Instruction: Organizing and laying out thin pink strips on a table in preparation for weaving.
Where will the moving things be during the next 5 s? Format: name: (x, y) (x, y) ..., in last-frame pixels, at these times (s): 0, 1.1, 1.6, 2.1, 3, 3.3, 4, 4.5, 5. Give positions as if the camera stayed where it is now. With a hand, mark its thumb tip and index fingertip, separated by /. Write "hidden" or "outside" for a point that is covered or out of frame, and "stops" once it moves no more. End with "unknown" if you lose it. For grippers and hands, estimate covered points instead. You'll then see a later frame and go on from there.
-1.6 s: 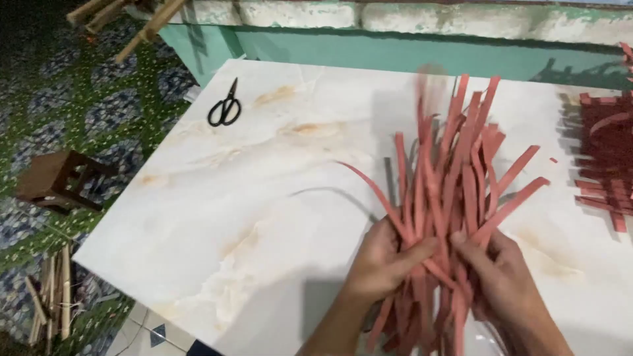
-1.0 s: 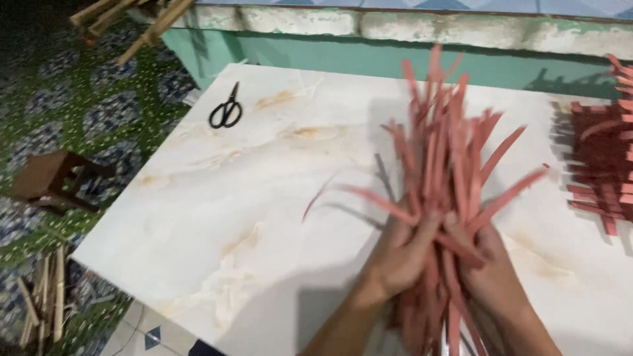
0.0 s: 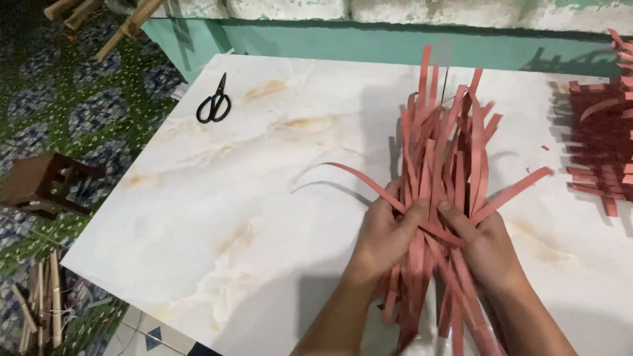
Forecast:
bundle of thin pink strips: (439, 198) (430, 193) stops
left hand: (423, 198)/(417, 176) (448, 203)/(446, 181) (436, 206)/(435, 186) (439, 206)/(440, 186) (442, 209)/(441, 190) (432, 205)/(434, 184) (437, 208)/(437, 185) (425, 203)/(437, 184) (428, 203)/(428, 186)
right hand: (443, 201)/(427, 203) (459, 195)/(426, 184) (460, 183)/(441, 216) (447, 191)/(426, 193) (449, 193)/(428, 188) (449, 190)/(434, 203) (438, 194)/(428, 197) (440, 192)/(425, 198) (469, 179)/(431, 207)

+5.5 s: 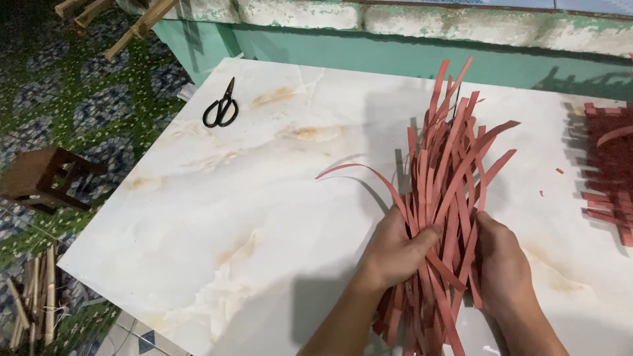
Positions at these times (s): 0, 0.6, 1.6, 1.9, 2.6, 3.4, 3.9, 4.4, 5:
left hand: (439, 225)/(429, 208) (437, 225)/(443, 209) (436, 224)/(441, 207) stops
right hand: (481, 215)/(438, 206) (468, 218)/(443, 223) (455, 215)/(448, 233) (455, 215)/(447, 234) (463, 213)/(453, 234) (454, 216)/(436, 214) (450, 218)/(435, 217) (449, 218)/(436, 222) (458, 215)/(438, 216)

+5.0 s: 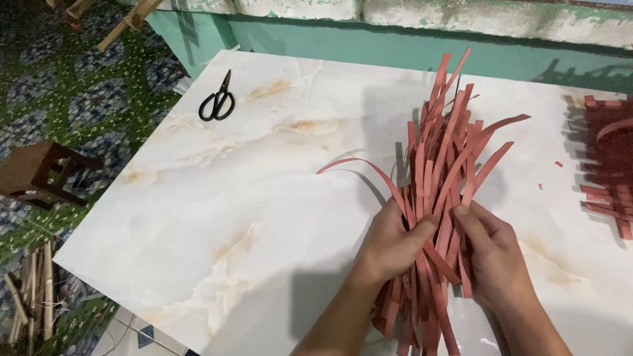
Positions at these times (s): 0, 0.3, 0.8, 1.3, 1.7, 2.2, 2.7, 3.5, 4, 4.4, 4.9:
bundle of thin pink strips: (435, 209) (435, 209) (435, 209) (434, 209) (435, 209) (435, 210) (433, 208) (432, 206) (437, 211) (452, 212) (457, 217)
left hand: (432, 214)/(438, 196) (432, 217)/(436, 198) (430, 215)/(438, 198) (456, 218)/(456, 201) (451, 220)/(444, 197) (452, 225)/(446, 201) (450, 223)/(448, 200) (436, 212)/(438, 195) (449, 226)/(449, 210) (463, 270)/(425, 158) (469, 247)/(436, 170)
right hand: (457, 207)/(437, 207) (463, 205)/(454, 228) (450, 209)/(438, 218) (454, 205)/(461, 236) (475, 198)/(448, 224) (460, 207)/(441, 215) (453, 206)/(448, 232) (444, 211)/(433, 222) (467, 205)/(458, 236) (432, 245)/(435, 203) (436, 244)/(430, 221)

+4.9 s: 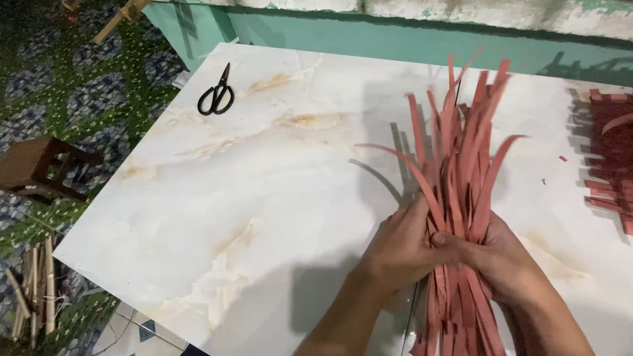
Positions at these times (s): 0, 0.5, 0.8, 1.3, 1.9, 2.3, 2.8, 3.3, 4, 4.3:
bundle of thin pink strips: (460, 213) (474, 212) (475, 206) (516, 194) (544, 201) (567, 190) (536, 187) (503, 206) (509, 213) (504, 207)
left hand: (472, 243)/(438, 165) (451, 231)/(451, 171) (460, 223)/(450, 179) outside/(372, 302) (350, 332)/(384, 317) outside/(377, 312) (428, 348)/outside (432, 343)/outside (404, 350)/(371, 347) (411, 348)/(425, 310)
right hand: (438, 240)/(432, 217) (449, 220)/(444, 211) (452, 206)/(459, 231) (481, 193)/(486, 216) (498, 198)/(505, 216) (531, 159)/(560, 197) (487, 163)/(516, 173) (445, 202)/(479, 202) (475, 198)/(476, 224) (465, 190)/(472, 208)

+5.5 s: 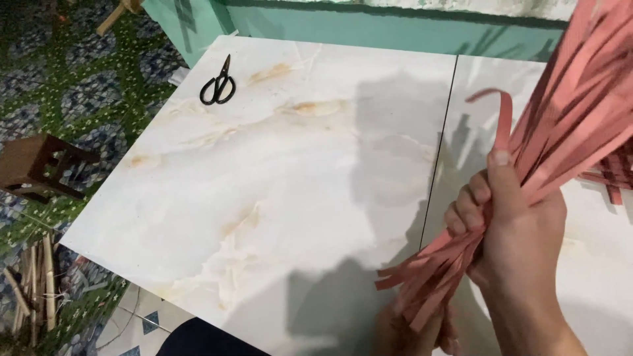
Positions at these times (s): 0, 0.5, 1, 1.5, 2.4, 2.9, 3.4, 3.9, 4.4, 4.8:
bundle of thin pink strips: (519, 178) (495, 174) (476, 183) (457, 179) (423, 183) (338, 182) (338, 191) (326, 194) stops
single thin pink strip: hidden hidden hidden hidden hidden hidden hidden (310, 187) (153, 173) (389, 254)
left hand: (441, 292)/(436, 286) (355, 280)/(372, 267) (423, 304)/(428, 306) (374, 274)/(389, 256) (414, 256)/(417, 227) (339, 237)/(312, 227) (332, 212)/(305, 196) (299, 193)/(311, 190) (150, 179)/(148, 173) (369, 276)/(382, 268)
right hand: (509, 139)/(507, 173) (461, 154)/(470, 183) (443, 173)/(445, 178) (434, 176)/(438, 202) (415, 199)/(395, 194) (453, 177)/(412, 183) (412, 194)/(405, 173) (392, 217)/(372, 202) (412, 200)/(382, 200) (402, 233)/(370, 217)

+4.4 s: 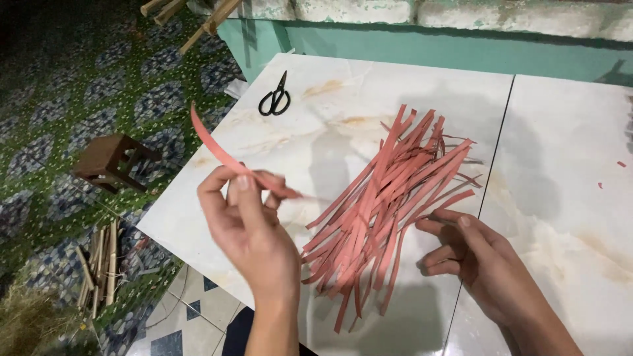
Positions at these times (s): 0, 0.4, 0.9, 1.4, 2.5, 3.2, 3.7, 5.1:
single thin pink strip: (247, 174) (440, 266) (426, 272) (396, 261) (451, 259) (479, 245) (486, 230) (505, 236)
left hand: (245, 179)/(244, 174) (420, 283)/(433, 278) (416, 279)/(417, 293) (393, 255)/(396, 279) (441, 273)/(442, 293) (458, 286)/(473, 280) (448, 263)/(454, 281) (472, 298)/(467, 307)
right hand: (463, 217)/(431, 215) (454, 246)/(420, 229) (436, 250)/(424, 243) (415, 281)/(398, 275) (446, 254)/(445, 270) (467, 248)/(451, 257) (459, 247)/(459, 264) (517, 214)/(494, 243)

